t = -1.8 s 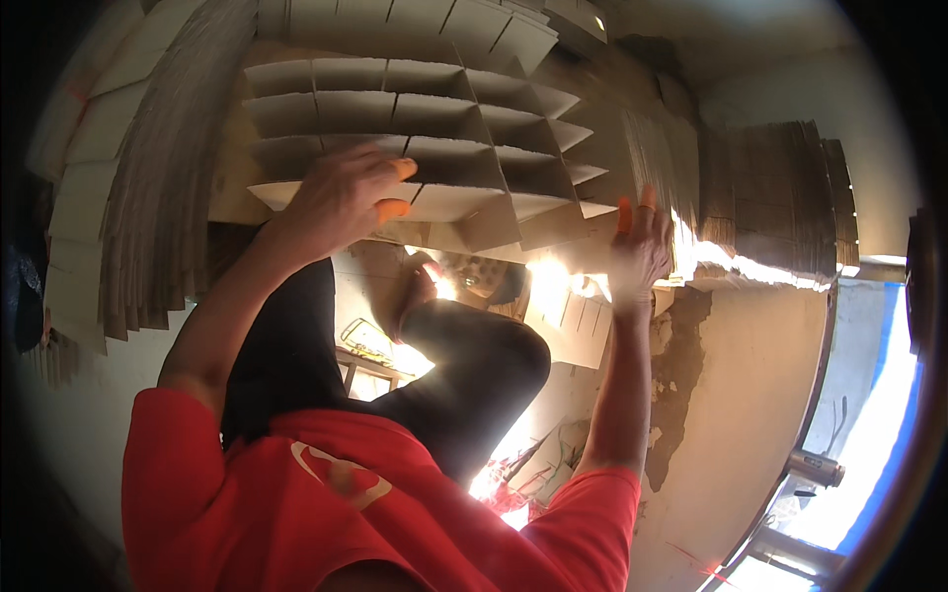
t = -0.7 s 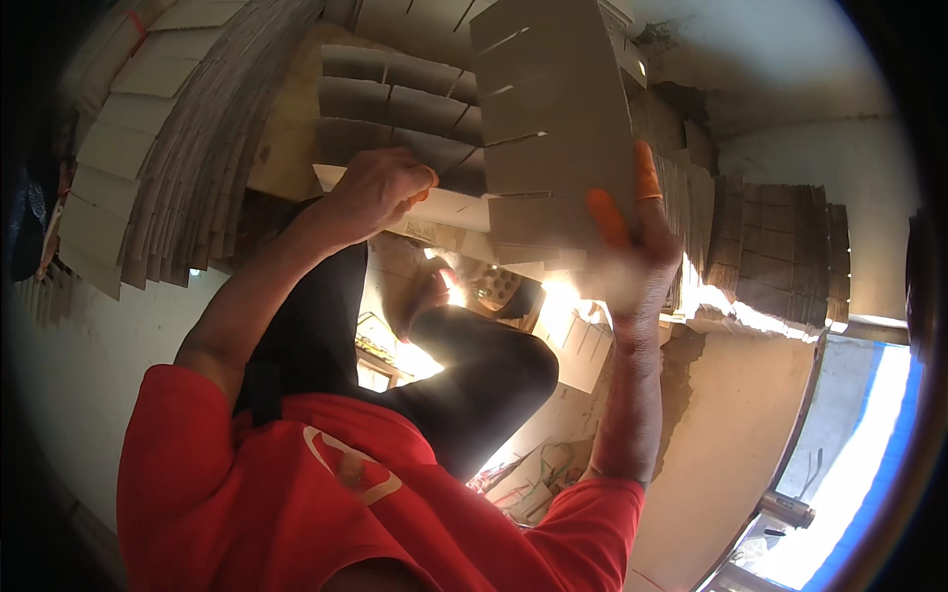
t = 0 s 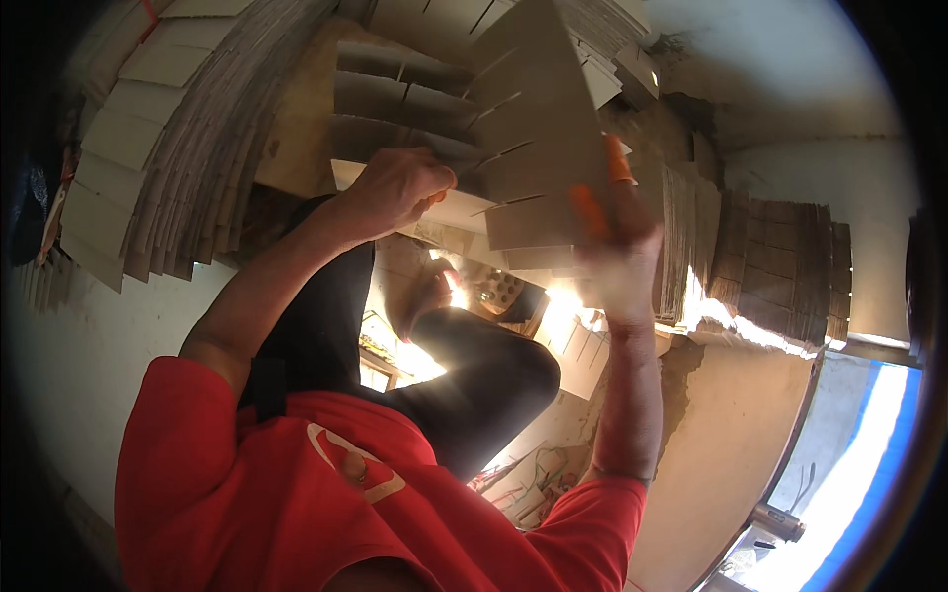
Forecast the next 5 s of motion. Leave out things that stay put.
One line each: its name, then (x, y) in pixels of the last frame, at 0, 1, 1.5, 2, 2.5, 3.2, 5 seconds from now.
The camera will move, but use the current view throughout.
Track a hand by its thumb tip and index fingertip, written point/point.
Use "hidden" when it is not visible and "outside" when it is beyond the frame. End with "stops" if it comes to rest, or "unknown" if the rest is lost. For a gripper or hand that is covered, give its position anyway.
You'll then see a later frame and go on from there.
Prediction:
cardboard divider grid: (437, 130) (480, 152) (487, 156) (486, 159) (491, 161) (491, 161) (400, 117)
short slotted cardboard sheet: (536, 130) (501, 139) (505, 144) (490, 151) (491, 157) (491, 157) hidden
short slotted cardboard sheet: hidden hidden hidden hidden hidden (657, 231) (474, 90)
left hand: (436, 193)/(445, 188) (442, 187)/(448, 178) (442, 182)/(450, 171) (476, 213)/(515, 161) (461, 236)/(505, 203) (404, 264)/(421, 253) (395, 176)/(397, 165)
right hand: (583, 193)/(609, 137) (518, 196)/(529, 146) (475, 224)/(488, 216) (479, 277)/(491, 264) (640, 285)/(677, 278) (660, 279)/(674, 288) (531, 154)/(559, 98)

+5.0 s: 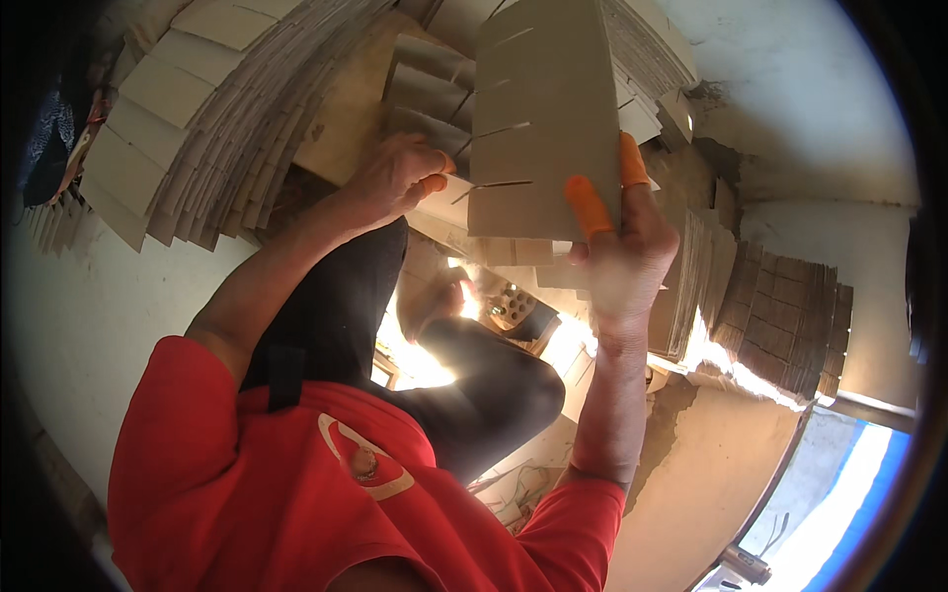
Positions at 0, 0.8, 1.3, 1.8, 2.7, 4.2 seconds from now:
cardboard divider grid: (452, 126) (521, 152) (524, 155) (520, 159) (489, 161) hidden
short slotted cardboard sheet: (542, 118) (494, 122) (492, 121) (477, 120) hidden hidden
left hand: (442, 184)/(446, 173) (440, 181)/(448, 169) (444, 179)/(450, 166) (440, 182)/(446, 168) (469, 116)/(508, 93) (259, 28)/(254, 9)
right hand: (586, 190)/(618, 142) (518, 181)/(536, 135) (521, 169)/(526, 141) (489, 199)/(507, 145) (541, 185)/(564, 169) (661, 293)/(678, 290)

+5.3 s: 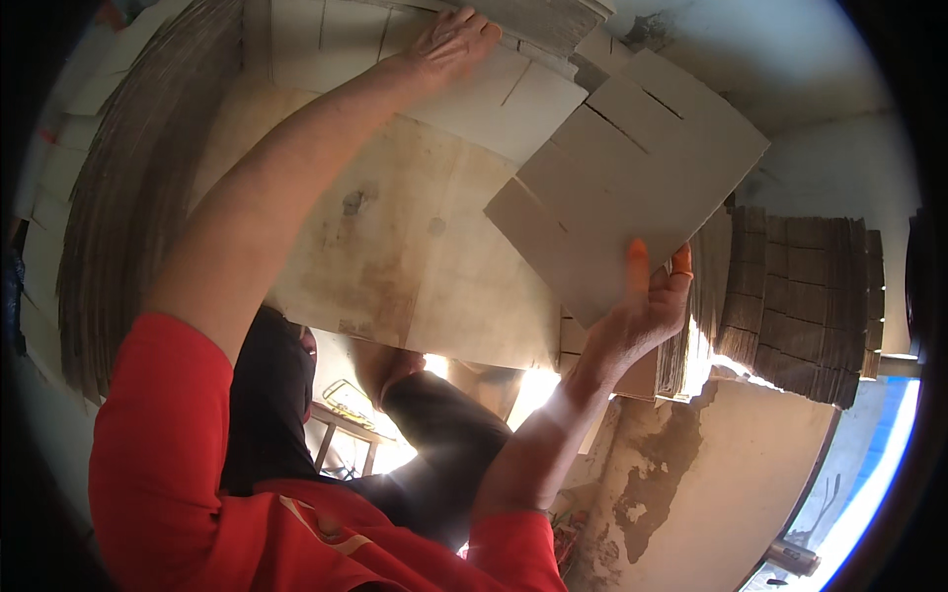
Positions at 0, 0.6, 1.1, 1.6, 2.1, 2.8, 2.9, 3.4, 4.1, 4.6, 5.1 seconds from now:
short slotted cardboard sheet: (625, 181) (640, 175) (637, 181) (605, 153) (627, 160) (624, 139) (622, 137) (620, 144) (626, 153) (613, 156) (606, 156)
long slotted cardboard strip: (430, 74) (388, 92) (372, 140) (383, 194) (434, 241) (428, 252) (424, 252) (427, 257) (429, 272) stops
long slotted cardboard strip: hidden hidden hidden hidden hidden (428, 84) (424, 82) (421, 84) (400, 103) (414, 152) (432, 209)
left hand: (459, 58)/(482, 37) (455, 117)/(465, 113) (463, 169)/(469, 166) (476, 220)/(494, 210) (502, 221)/(523, 176) (457, 54)/(476, 48) (459, 55)/(476, 51) (466, 72)/(482, 64) (476, 114)/(490, 119) (494, 152)/(501, 156) (515, 178)/(522, 139)
right hand: (643, 248)/(670, 231) (630, 242)/(684, 226) (632, 247)/(687, 230) (582, 242)/(650, 203) (563, 260)/(630, 224) (561, 252)/(636, 224) (560, 252)/(636, 223) (563, 255)/(635, 225) (578, 269)/(647, 236) (570, 278)/(634, 232) (558, 283)/(608, 230)

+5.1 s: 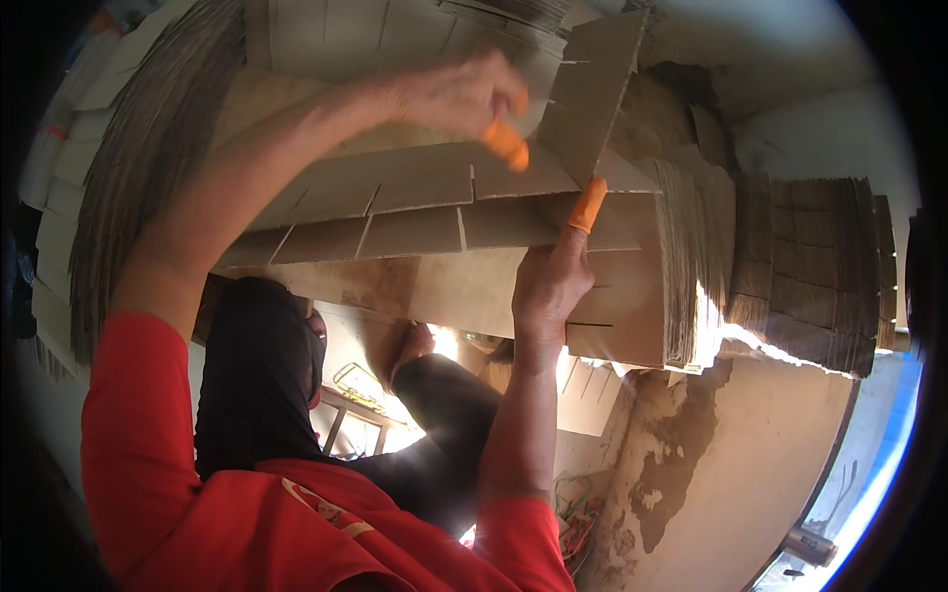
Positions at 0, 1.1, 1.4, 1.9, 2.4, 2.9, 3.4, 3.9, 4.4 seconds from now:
short slotted cardboard sheet: (590, 115) (572, 108) (565, 114) (570, 125) (541, 120) (552, 120) (543, 108) stops
long slotted cardboard strip: (422, 232) (409, 263) (412, 263) (413, 258) (396, 234) (406, 253) (402, 258) (400, 263) (404, 273)
long slotted cardboard strip: (422, 178) (402, 199) (406, 202) (414, 206) (400, 188) (406, 197) (399, 203) (398, 210) (399, 219)
long slotted cardboard strip: hidden (374, 78) (391, 67) (409, 92) (406, 105) (416, 146) (407, 145) (403, 153) (406, 158)
left hand: (502, 143)/(506, 107) (454, 63)/(472, 64) (464, 70)/(474, 72) (497, 99)/(514, 101) (481, 123)/(495, 112) (453, 37)/(467, 13) (455, 32)/(474, 14) (447, 39)/(454, 38) (458, 53)/(465, 51)
right hand: (554, 246)/(596, 186) (546, 247)/(592, 186) (546, 236)/(594, 185) (545, 243)/(594, 184) (525, 242)/(565, 181) (535, 249)/(574, 182) (534, 247)/(572, 180) (533, 252)/(569, 182) (542, 264)/(579, 186)

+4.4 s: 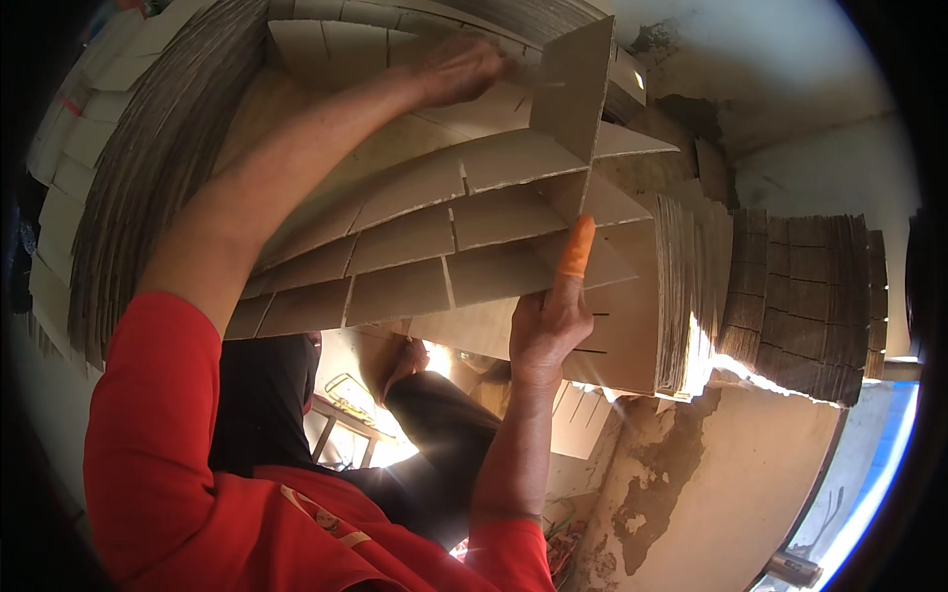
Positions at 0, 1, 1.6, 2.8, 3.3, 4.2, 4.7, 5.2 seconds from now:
short slotted cardboard sheet: (567, 145) (531, 194) (532, 207) (546, 252) stops
long slotted cardboard strip: (415, 290) (397, 284) (389, 270) (399, 285) (395, 284) (385, 276) (387, 269) (398, 270)
long slotted cardboard strip: (418, 238) (401, 241) (362, 220) (372, 200) stops
long slotted cardboard strip: (430, 181) (403, 202) (339, 181) (327, 168) stops
long slotted cardboard strip: (407, 74) (404, 153) (332, 125) (310, 128) stops
short slotted cardboard sheet: hidden hidden hidden (663, 271) (580, 190) (542, 186) (491, 183) (474, 209)
left hand: (481, 78)/(487, 76) (493, 148)/(484, 125) (382, 171)/(394, 160) (341, 268)/(347, 225) (398, 284)/(407, 248) (402, 260)/(410, 254) (402, 254)/(411, 251) (398, 251)/(410, 244)
right hand: (547, 292)/(590, 221) (559, 299)/(567, 230) (583, 287)/(578, 227) (679, 324)/(684, 331) (665, 262)/(698, 205) (624, 231)/(649, 180) (533, 265)/(549, 178) (497, 301)/(503, 218)

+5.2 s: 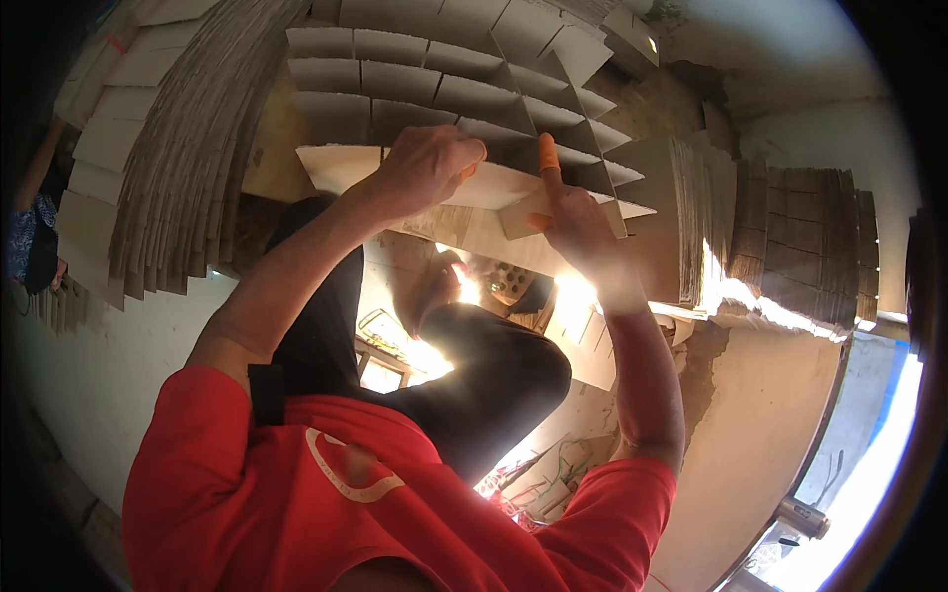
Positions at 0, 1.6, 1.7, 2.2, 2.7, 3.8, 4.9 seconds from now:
short slotted cardboard sheet: (592, 141) hidden hidden hidden hidden (588, 157) (597, 164)
long slotted cardboard strip: (462, 181) (454, 180) (450, 179) (442, 176) (438, 174) (455, 180) (448, 178)
long slotted cardboard strip: (437, 55) (437, 55) (437, 55) (437, 55) (437, 55) (457, 62) (431, 58)
short slotted cardboard sheet: (526, 133) hidden hidden hidden hidden (534, 150) (534, 148)
short slotted cardboard sheet: hidden (557, 100) (544, 96) (514, 89) (468, 98) (453, 129) (458, 131)
left hand: (463, 164)/(474, 159) (426, 167)/(433, 153) (426, 166)/(431, 155) (429, 161)/(434, 155) (431, 159)/(440, 151) (426, 174)/(439, 145) (363, 166)/(366, 126)
right hand: (544, 212)/(550, 141) (630, 117)/(643, 76) (613, 109)/(630, 63) (572, 92)/(587, 43) (510, 104)/(512, 91) (616, 167)/(626, 146) (732, 207)/(734, 212)

